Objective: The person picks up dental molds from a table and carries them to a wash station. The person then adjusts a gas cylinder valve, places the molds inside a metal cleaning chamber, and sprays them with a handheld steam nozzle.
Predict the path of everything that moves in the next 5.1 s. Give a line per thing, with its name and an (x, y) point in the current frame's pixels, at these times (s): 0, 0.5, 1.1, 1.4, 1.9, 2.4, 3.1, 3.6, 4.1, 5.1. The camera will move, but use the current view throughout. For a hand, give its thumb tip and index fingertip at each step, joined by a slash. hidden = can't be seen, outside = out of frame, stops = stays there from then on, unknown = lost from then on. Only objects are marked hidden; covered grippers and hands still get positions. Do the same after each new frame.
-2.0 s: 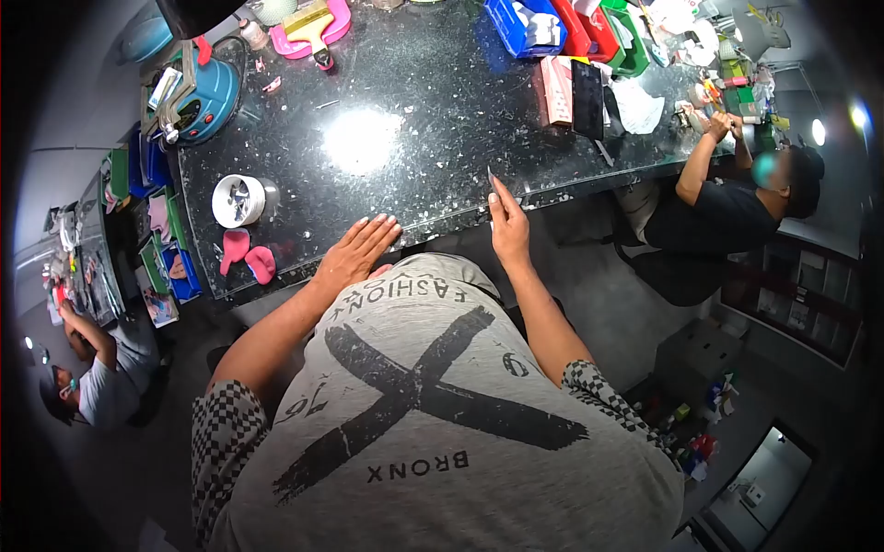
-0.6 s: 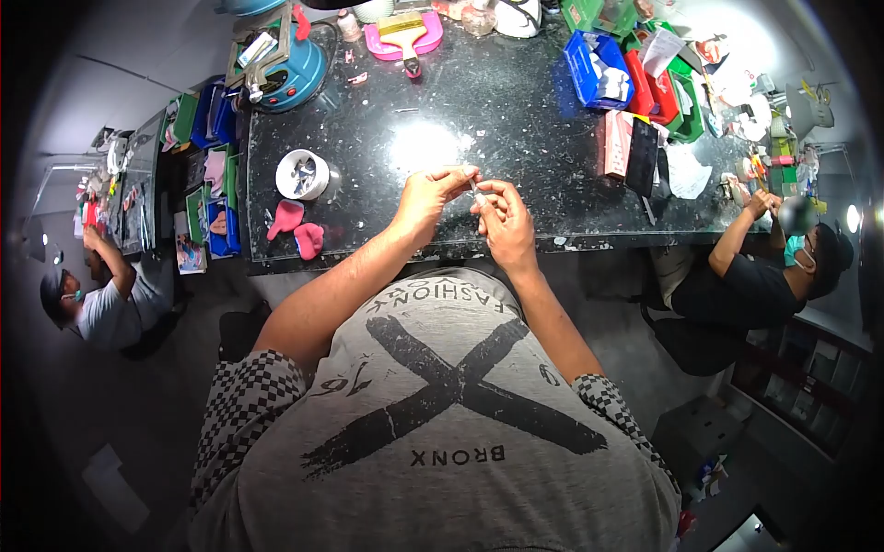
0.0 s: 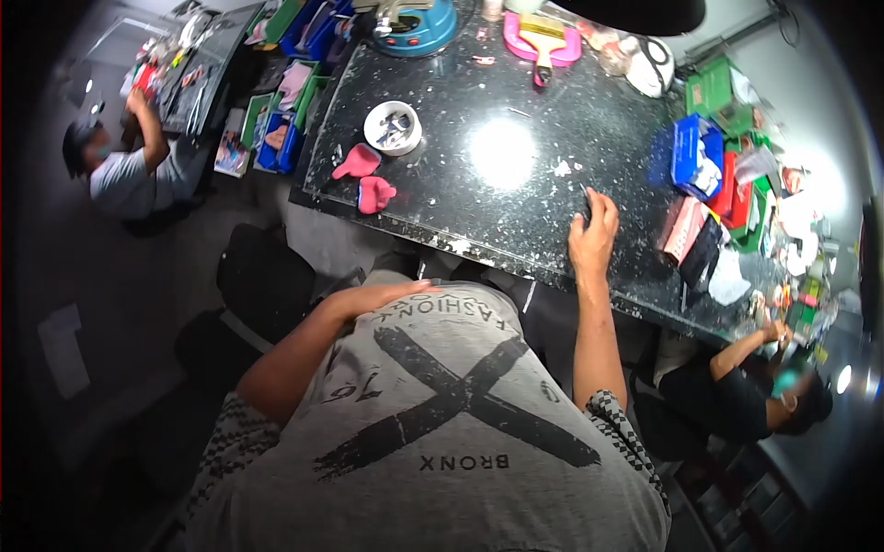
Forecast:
pink dental mold with small blue base: (359, 161) (360, 161) (335, 189) (250, 315) (252, 458) (261, 506) (257, 534) (212, 524) (197, 519) (179, 511)
pink dental mold with labeled blue base: (374, 195) (374, 195) (370, 217) (273, 268) (237, 439) (247, 489) (250, 532) (207, 521) (196, 523) (173, 505)
thin metal carving tool: (586, 201) (591, 222) (591, 222) hidden hidden hidden hidden hidden hidden hidden
gray door: hidden hidden hidden hidden hidden hidden (178, 511) (178, 511) (151, 499) (130, 450)
left hand: (428, 295)/(443, 285) (337, 174)/(340, 151) (318, 178)/(327, 170) (220, 305)/(234, 298) (235, 470)/(230, 445) (249, 514)/(245, 501) (248, 533)/(248, 536) (209, 524)/(204, 526) (196, 523)/(191, 524) (173, 508)/(171, 510)
right hand: (581, 214)/(593, 188) (391, 196)/(378, 190) (383, 235)/(377, 234) (278, 269)/(274, 275) (222, 437)/(230, 440) (229, 490)/(236, 492) (218, 520)/(224, 518) (169, 489)/(171, 487) (158, 492)/(150, 484) (145, 405)/(147, 400)

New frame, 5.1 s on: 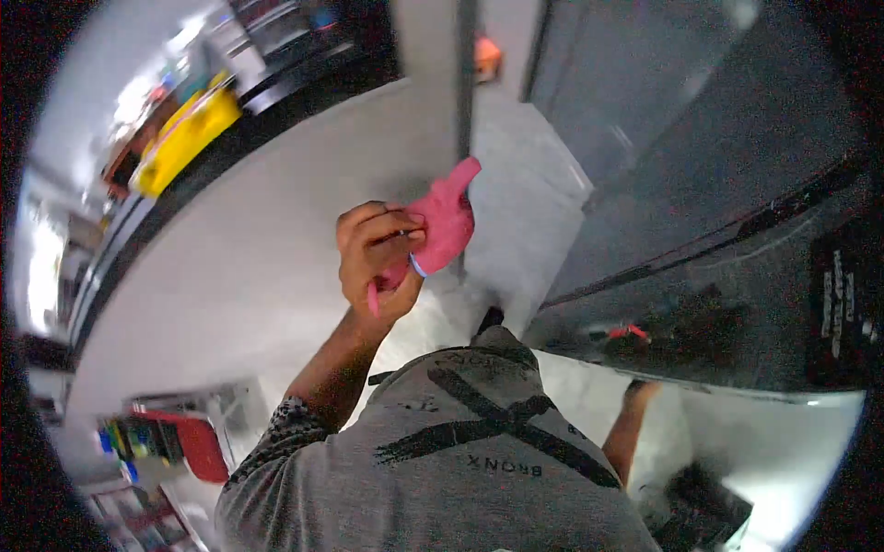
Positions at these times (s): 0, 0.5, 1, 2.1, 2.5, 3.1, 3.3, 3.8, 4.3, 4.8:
pink dental mold with small blue base: (388, 280) (608, 67) (562, 8) (337, 9) (244, 68) (155, 132) (137, 149) (107, 184) (89, 221) (78, 243)
pink dental mold with labeled blue base: (442, 225) (632, 60) (586, 13) (354, 1) (249, 60) (250, 176) (228, 196) (109, 177) (91, 214) (79, 238)
gray door: (718, 262) (768, 185) (710, 65) hidden hidden hidden hidden hidden hidden hidden
left hand: (425, 241)/(421, 235) (625, 63)/(621, 50) (577, 15)/(575, 7) (349, 7)/(344, 5) (251, 59)/(247, 65) (243, 180)/(245, 182) (224, 201)/(225, 203) (109, 177)/(108, 181) (90, 214)/(91, 218) (75, 242)/(79, 239)
right hand: (659, 366)/(659, 352) (676, 333)/(677, 333) (618, 221)/(615, 225) (401, 2)/(401, 5) (388, 73)/(391, 76) (228, 84)/(230, 85) (172, 102)/(172, 105) (126, 148)/(126, 151) (91, 210)/(92, 213) (78, 235)/(80, 237)

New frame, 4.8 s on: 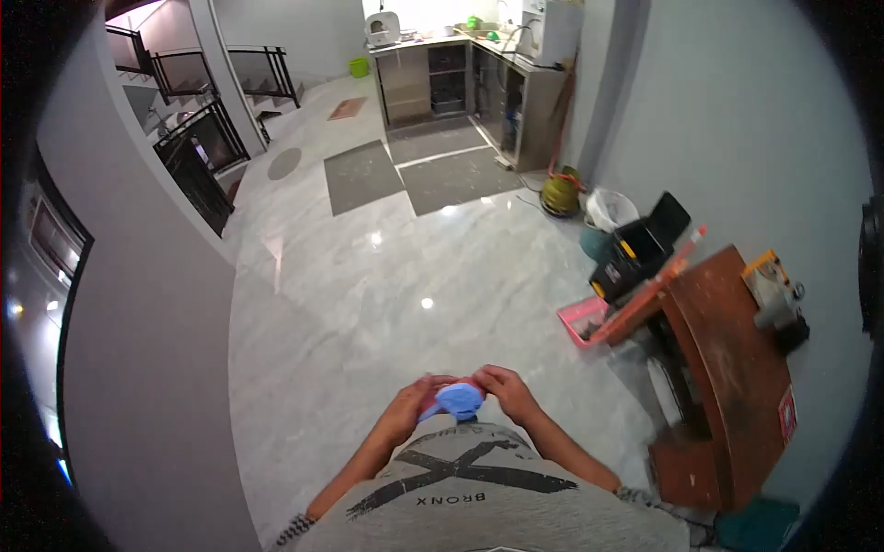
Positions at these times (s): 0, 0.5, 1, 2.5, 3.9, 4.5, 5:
pink dental mold with small blue base: (431, 406) (374, 179) (397, 99) (414, 41) (420, 31) hidden hidden
pink dental mold with labeled blue base: (460, 397) (389, 183) (405, 100) (418, 42) (425, 32) (425, 21) (443, 23)
plastic tub with green lid: hidden (511, 29) (511, 29) (518, 31) (443, 23) (431, 32) (431, 32)
translucent pale green bowl: hidden hidden hidden hidden hidden (490, 18) (526, 42)
left hand: (437, 377)/(458, 386) (387, 177)/(390, 180) (403, 94)/(408, 102) (418, 40)/(417, 42) (425, 30)/(423, 33) (425, 20)/(427, 23) (443, 22)/(445, 24)
right hand: (476, 371)/(471, 382) (383, 165)/(385, 180) (443, 100)/(440, 105) (526, 26)/(525, 29) (451, 20)/(452, 22) (456, 26)/(460, 30) (529, 45)/(540, 45)

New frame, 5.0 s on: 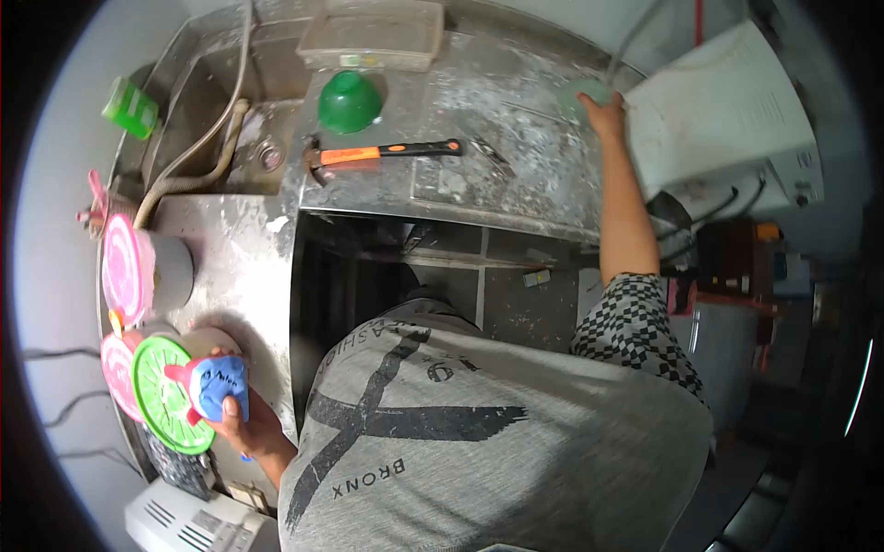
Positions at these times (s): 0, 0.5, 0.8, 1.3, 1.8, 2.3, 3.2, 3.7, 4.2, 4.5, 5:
pink dental mold with labeled blue base: (218, 386) (217, 400) (219, 396) (228, 453) (250, 473) (251, 505) (238, 422) (244, 476) (233, 463) (231, 457) (232, 435)
translucent pale green bowl: (586, 99) (567, 63) hidden hidden hidden hidden hidden hidden hidden hidden hidden
dark green rubber bowl: (348, 102) (348, 102) (344, 114) (318, 245) (313, 332) hidden hidden hidden hidden hidden hidden
hammer with orange and black handle: (376, 152) (376, 152) (376, 152) (376, 152) (376, 152) (376, 152) (365, 153) (276, 215) (237, 315) stops
knife with black handle: (490, 155) (490, 155) (490, 155) hidden hidden hidden hidden hidden (227, 330) (238, 300) (238, 300)
left hand: (224, 399)/(199, 356) (217, 407)/(200, 384) (226, 411)/(198, 374) (228, 461)/(210, 435) (260, 481)/(227, 455) (255, 508)/(237, 496) (243, 433)/(221, 409) (251, 483)/(231, 462) (239, 471)/(225, 453) (236, 464)/(225, 451) (234, 442)/(220, 432)
right hand: (575, 93)/(613, 89) (549, 73)/(599, 66) (341, 110)/(361, 45) (331, 186)/(383, 123) (319, 346)/(310, 314) (308, 349)/(306, 342) (390, 145)/(397, 129) (278, 232)/(287, 216) (233, 332)/(240, 308) (303, 105)/(330, 81) (425, 36)/(426, 40)

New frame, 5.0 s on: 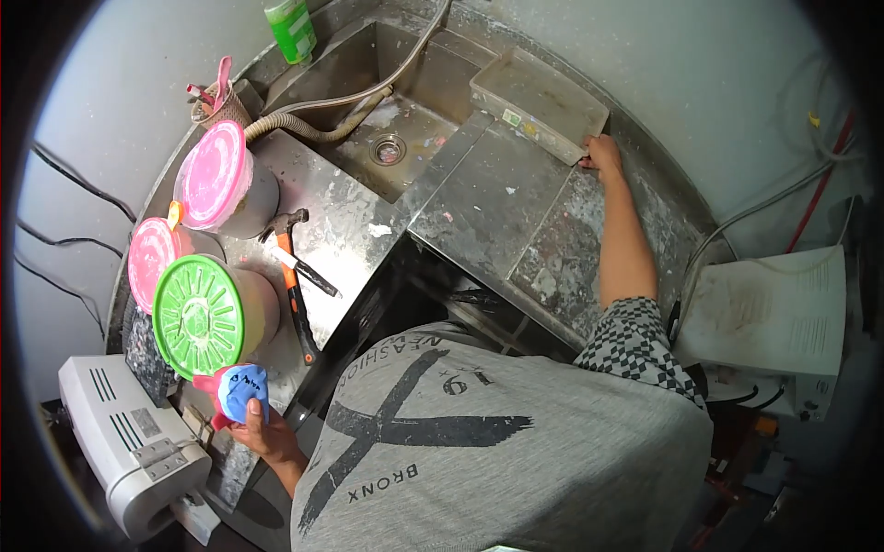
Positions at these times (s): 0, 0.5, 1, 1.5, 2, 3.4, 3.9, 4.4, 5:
pink dental mold with labeled blue base: (242, 392) (240, 398) (236, 430) (234, 453) (225, 460) (267, 353) (271, 380) (384, 341) (529, 284)
clear rectangular plastic tray: (539, 103) (536, 86) (507, 59) (444, 38) (433, 33) (510, 121) stops
hinged metal chamber lid: (594, 248) (594, 248) (594, 248) (594, 248) (594, 248) (614, 267) (671, 244) (685, 214) (699, 183)
left hand: (243, 402)/(229, 380) (242, 405)/(231, 382) (243, 440)/(240, 420) (242, 459)/(235, 442) (234, 464)/(220, 444) (272, 364)/(241, 315) (275, 392)/(249, 349) unknown
right hand: (584, 135)/(583, 138) (592, 89)/(592, 97) (550, 25)/(557, 35) (446, 16)/(443, 4) outside (572, 335)/(611, 301) (686, 293)/(701, 286) unknown

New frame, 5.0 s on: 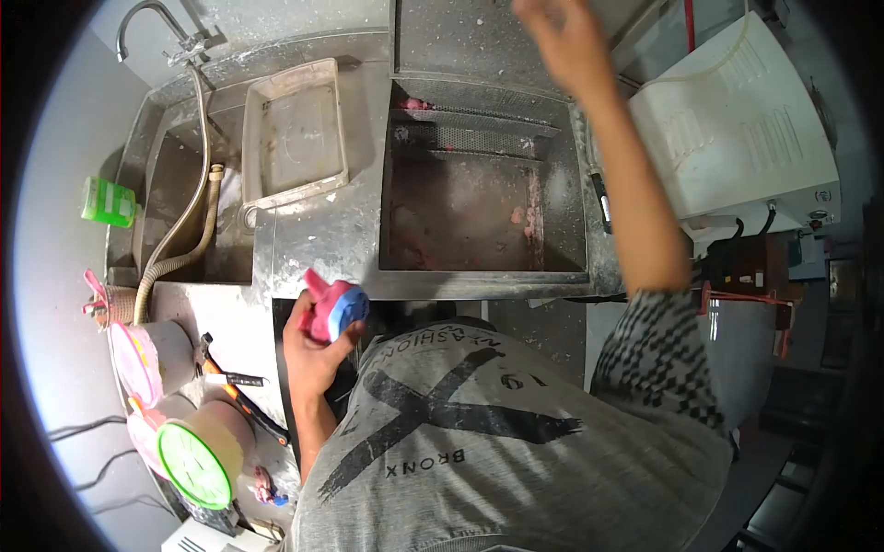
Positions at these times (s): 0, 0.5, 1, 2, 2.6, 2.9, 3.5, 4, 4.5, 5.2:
pink dental mold with small blue base: (320, 323) (428, 246) (426, 212) (443, 148) stops
pink dental mold with labeled blue base: (341, 308) (454, 255) (476, 197) (479, 145) stops
hinged metal chamber lid: (477, 34) (477, 34) (477, 34) (477, 34) (477, 34) (477, 34) (477, 34) (477, 34) (541, 4) outside
black spray nozzle with hose: (602, 203) (602, 203) (602, 203) (602, 203) (597, 197) (559, 197) (472, 201) (470, 151) (786, 293) (394, 209)
left hand: (358, 326)/(336, 290) (449, 282)/(457, 248) (425, 187)/(435, 200) (439, 151)/(442, 142) (446, 230)/(449, 250) (457, 225)/(463, 221) (402, 277)/(399, 262) (495, 58)/outside outside outside
right hand: (511, 9)/outside (465, 217)/(455, 226) (509, 185)/(501, 186) (482, 150)/(479, 149) (593, 206)/(597, 182) (563, 200)/(549, 173) (489, 204)/(478, 194) (475, 161)/(473, 141) (761, 310)/(767, 254) (409, 225)/(395, 204)

